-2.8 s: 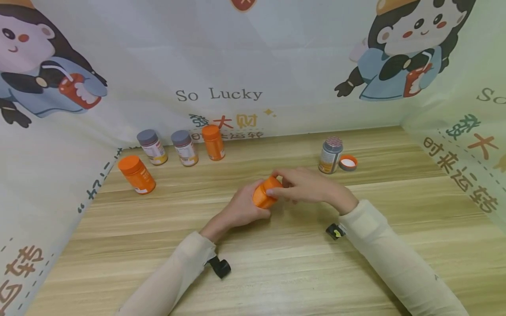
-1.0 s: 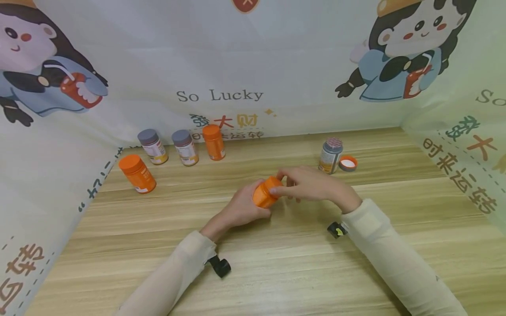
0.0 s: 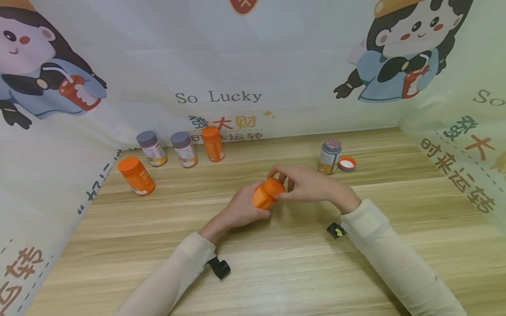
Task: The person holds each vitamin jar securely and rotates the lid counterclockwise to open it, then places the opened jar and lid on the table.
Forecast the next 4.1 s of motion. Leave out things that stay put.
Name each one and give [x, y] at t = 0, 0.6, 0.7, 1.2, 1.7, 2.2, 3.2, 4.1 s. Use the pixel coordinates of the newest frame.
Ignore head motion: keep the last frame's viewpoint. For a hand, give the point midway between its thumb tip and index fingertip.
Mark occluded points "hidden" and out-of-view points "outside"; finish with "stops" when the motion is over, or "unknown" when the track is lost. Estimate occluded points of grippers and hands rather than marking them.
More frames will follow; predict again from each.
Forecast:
small orange vitamin jar: [262, 198] [263, 195] [263, 190] [272, 161] [282, 160] [284, 163] stops
small orange jar lid: [274, 187] [285, 176] [288, 171] [310, 149] [313, 146] [305, 159] [301, 173] [302, 172]
left hand: [265, 199] [270, 193] [269, 187] [275, 156] [282, 156] [281, 159] [277, 165] [258, 170]
right hand: [265, 186] [278, 175] [281, 171] [298, 151] [302, 148] [295, 161] [292, 168] [293, 171]

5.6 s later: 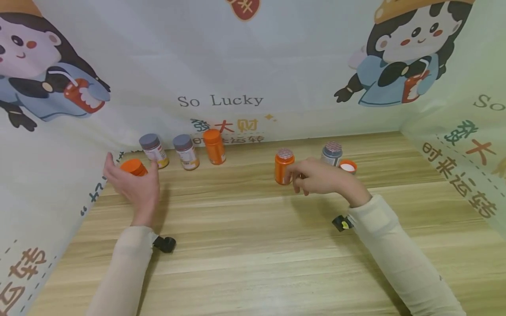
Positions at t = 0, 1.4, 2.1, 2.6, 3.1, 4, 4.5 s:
large orange vitamin jar: [139, 175] [246, 188] [264, 210] [262, 209] stops
large orange jar lid: [131, 167] [245, 168] [273, 194] stops
left hand: [135, 154] [247, 174] [271, 201] [268, 204] [265, 206] stops
right hand: [284, 181] [279, 172] [263, 190] [267, 196] stops

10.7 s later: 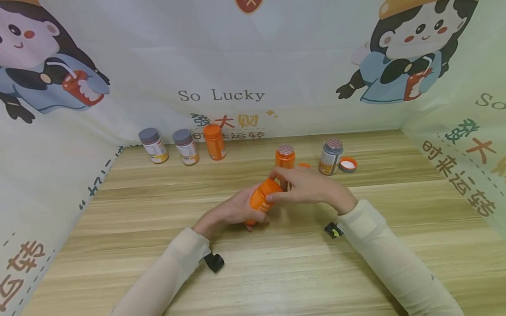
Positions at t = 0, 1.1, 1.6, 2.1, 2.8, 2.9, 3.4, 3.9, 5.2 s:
large orange vitamin jar: [258, 205] [258, 204] [258, 204] [259, 204] [259, 204] [259, 204] [259, 204] [258, 203] [242, 168]
large orange jar lid: [270, 189] [271, 189] [270, 189] [271, 187] [271, 188] [270, 187] [271, 187] [270, 187] [283, 172]
left hand: [265, 204] [265, 204] [266, 204] [265, 204] [265, 203] [265, 203] [265, 203] [265, 203] [244, 160]
right hand: [262, 188] [262, 186] [262, 186] [261, 184] [260, 184] [260, 184] [259, 184] [260, 186] [271, 173]

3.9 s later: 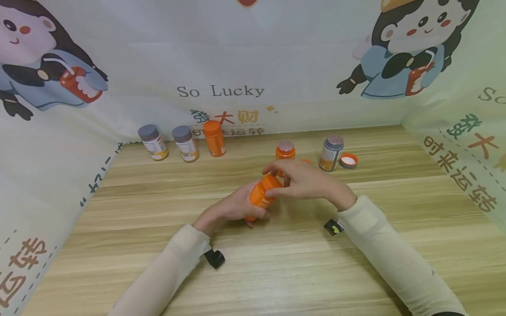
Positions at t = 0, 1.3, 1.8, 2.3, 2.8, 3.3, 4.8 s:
large orange vitamin jar: [259, 200] [242, 165] [238, 163] stops
large orange jar lid: [270, 183] [283, 169] [269, 151] [257, 157] [255, 169] [255, 174] [257, 173]
left hand: [265, 200] [244, 157] [238, 157] [237, 160] [236, 162] [235, 162] [209, 137]
right hand: [260, 182] [271, 170] [257, 155] [247, 160] [248, 167] [248, 171] [267, 182]

